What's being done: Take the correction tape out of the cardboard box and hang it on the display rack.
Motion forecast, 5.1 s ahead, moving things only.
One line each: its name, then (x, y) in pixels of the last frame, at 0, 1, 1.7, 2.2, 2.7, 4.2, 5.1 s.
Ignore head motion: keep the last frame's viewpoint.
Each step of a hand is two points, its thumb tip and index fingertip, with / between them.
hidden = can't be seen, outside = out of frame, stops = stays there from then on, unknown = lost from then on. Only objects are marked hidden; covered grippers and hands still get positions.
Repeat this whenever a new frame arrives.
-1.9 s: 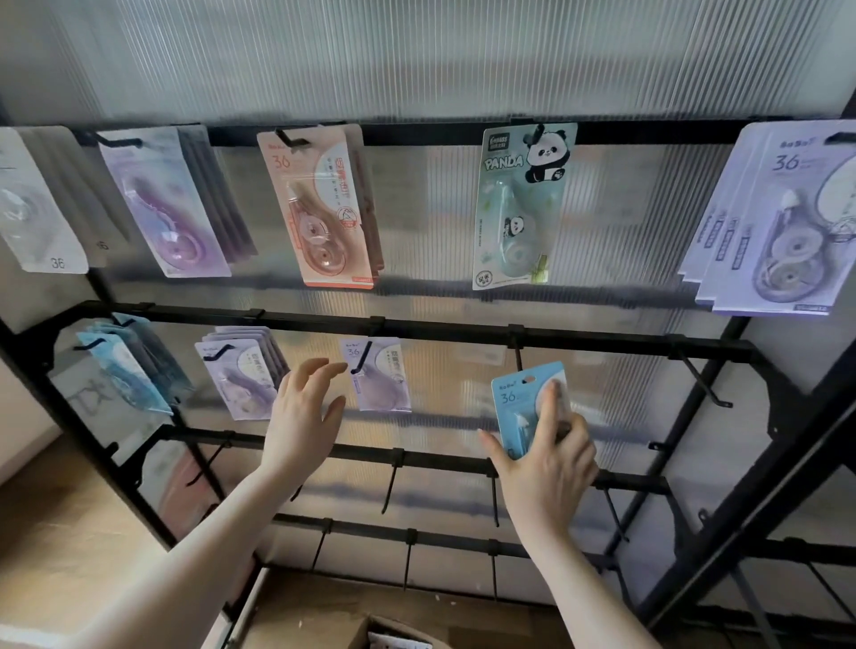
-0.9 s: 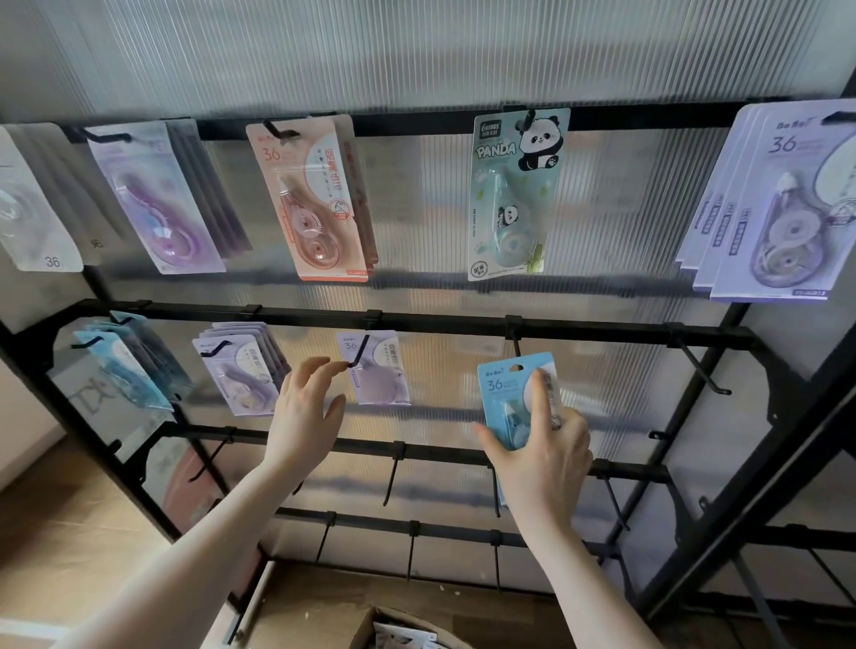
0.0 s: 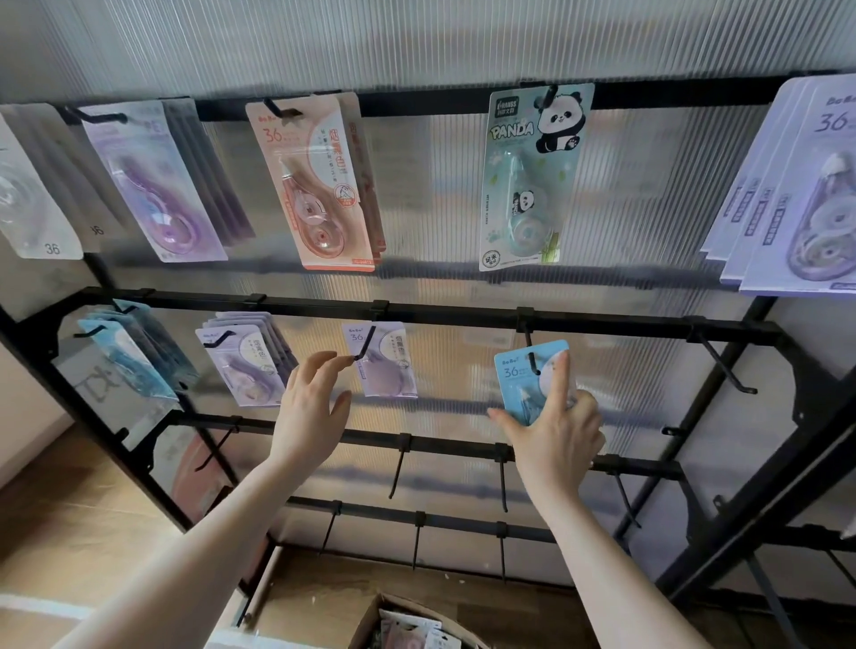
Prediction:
purple correction tape pack: hidden hidden hidden hidden outside outside (287, 554)
pink correction tape pack: hidden hidden outside outside outside outside (398, 561)
left hand: (342, 394)/(349, 359) (330, 446)/(328, 410) (296, 529)/(298, 498) outside/(339, 641) outside outside (278, 537)/(280, 536)
right hand: (487, 411)/(565, 357) (504, 431)/(550, 392) (440, 548)/(463, 516) outside outside outside (423, 533)/(421, 529)

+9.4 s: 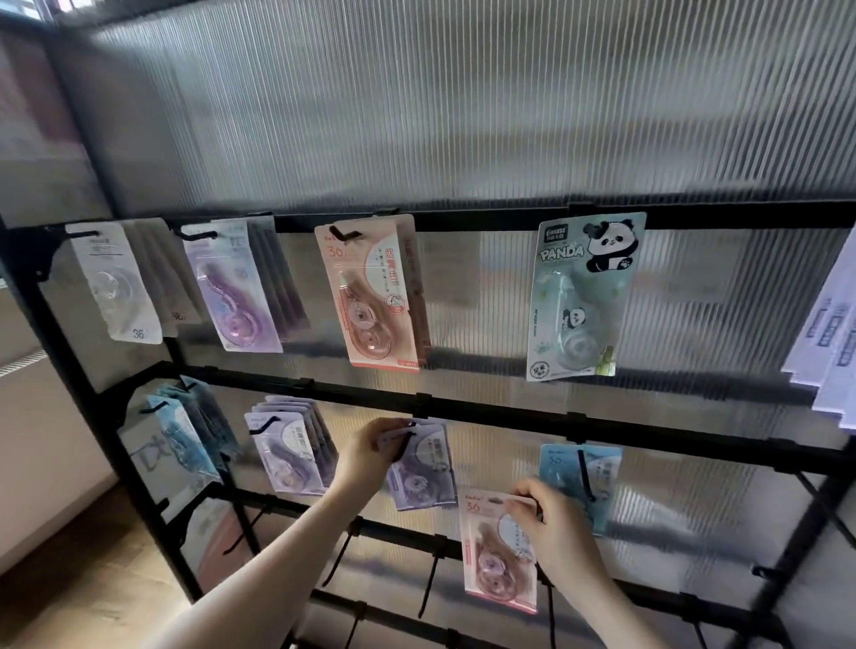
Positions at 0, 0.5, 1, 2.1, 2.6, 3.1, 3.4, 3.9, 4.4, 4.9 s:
pink correction tape pack: (499, 549) (480, 536) (386, 477) (342, 302) (384, 302) (373, 298) (369, 295) (377, 296) (366, 298) (366, 298)
left hand: (398, 436)/(408, 426) (376, 441)/(374, 423) (289, 423)/(290, 402) (246, 411)/(245, 396) (259, 412)/(260, 400) (259, 421)/(263, 412) (258, 421)/(262, 411) (254, 420)/(260, 409) (242, 430)/(247, 409) (278, 500)/(286, 471)
right hand: (502, 503)/(506, 509) (484, 485)/(485, 493) (395, 417)/(389, 422) (341, 220)/(335, 225) (373, 236)/(367, 207) (338, 255)/(372, 200) (340, 253)/(376, 202) (374, 242)/(384, 192) (401, 333)/(427, 279) (470, 486)/(494, 436)

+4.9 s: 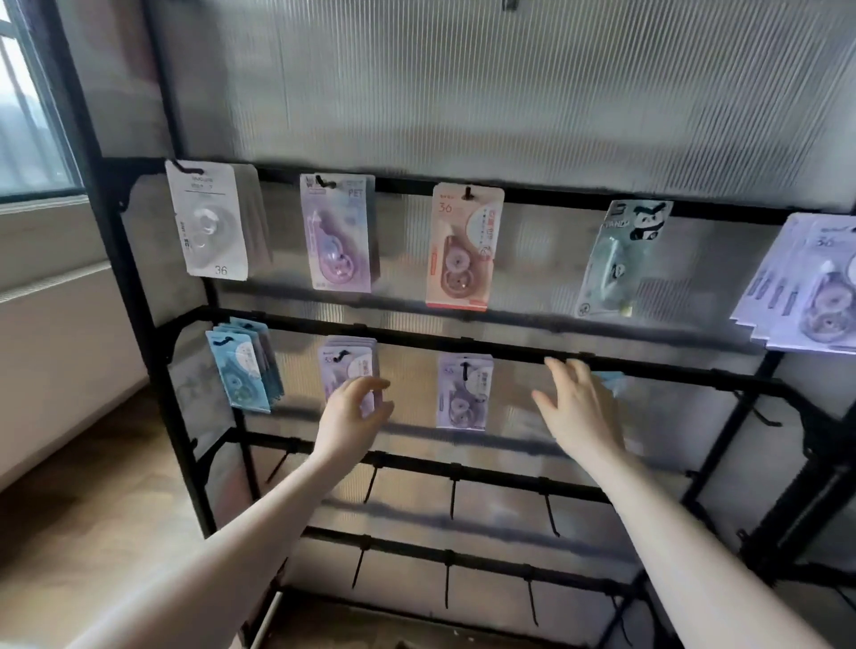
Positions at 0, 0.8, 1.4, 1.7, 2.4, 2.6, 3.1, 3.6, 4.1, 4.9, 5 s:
purple correction tape pack: hidden outside outside outside outside outside outside outside (418, 592) (445, 446) (455, 433)
pink correction tape pack: hidden outside outside outside outside outside outside outside (497, 614) (540, 497) (553, 494)
left hand: (389, 400)/(390, 380) (419, 631)/(406, 609) outside outside outside outside outside outside (417, 577)/(412, 577) (456, 416)/(449, 415) (465, 398)/(459, 395)
right hand: (538, 386)/(550, 354) (534, 646)/(538, 616) outside outside outside outside outside outside (514, 588)/(509, 581) (554, 456)/(554, 459) (565, 452)/(563, 454)

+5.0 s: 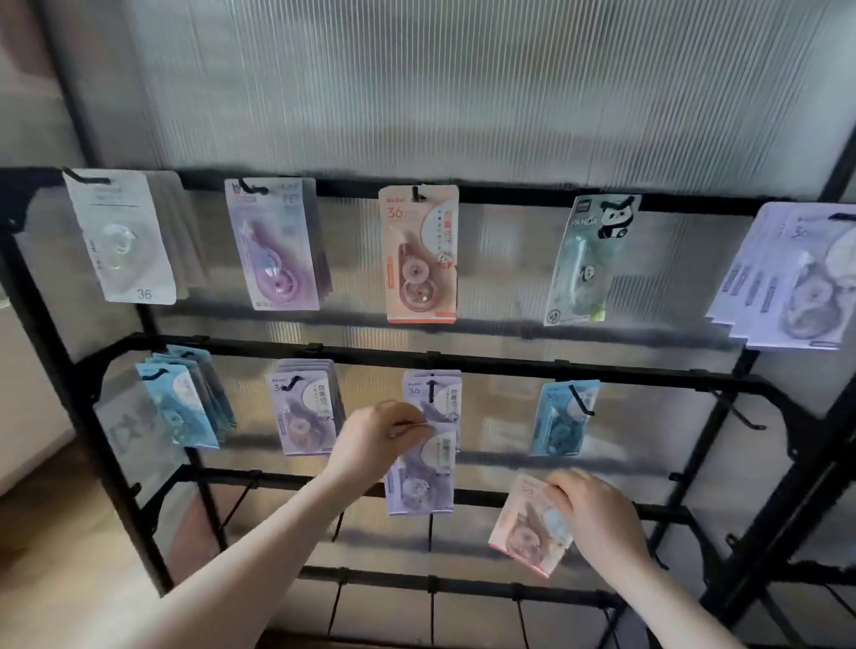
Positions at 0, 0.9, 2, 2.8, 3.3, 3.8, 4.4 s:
purple correction tape pack: (420, 470) (435, 450) (437, 424) stops
pink correction tape pack: (534, 525) (572, 496) (589, 486) (705, 477) (740, 470) (738, 466) (729, 478)
left hand: (430, 427)/(424, 423) (433, 391)/(432, 388) (423, 383)/(430, 377) (506, 411)/(504, 401) (544, 426)/(541, 417) (550, 425)/(545, 416) (540, 442)/(537, 432)
right hand: (544, 478)/(543, 477) (577, 453)/(576, 452) (594, 438)/(591, 437) (730, 425)/(719, 431) (765, 406)/(752, 417) (775, 416)/(765, 426) (751, 414)/(737, 422)

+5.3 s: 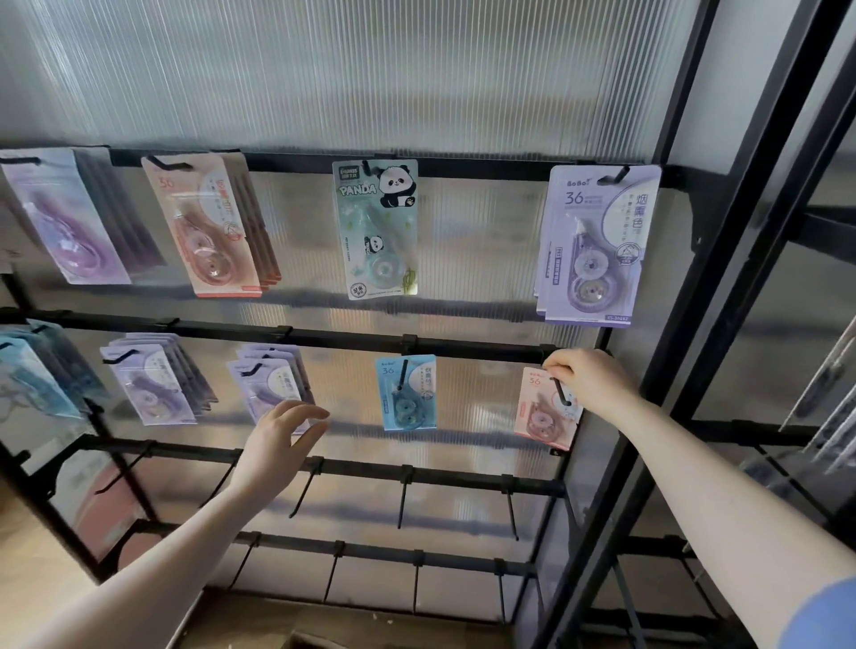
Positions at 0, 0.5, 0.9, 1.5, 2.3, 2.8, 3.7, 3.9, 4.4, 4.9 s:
blue correction tape pack with white back: hidden hidden hidden outside outside outside outside outside (333, 619) (318, 523)
pink correction tape pack with white back: hidden hidden hidden outside outside outside outside outside (220, 617) (136, 551)
left hand: (323, 424)/(328, 414) (282, 438)/(283, 420) (188, 468)/(186, 443) (133, 512)/(137, 483) outside outside outside outside (202, 625)/(225, 606) (170, 511)/(176, 519)
right hand: (553, 363)/(545, 370) (514, 363)/(513, 366) (411, 410)/(421, 398) (302, 492)/(322, 469) outside outside outside outside (353, 598)/(354, 610) (343, 507)/(341, 520)

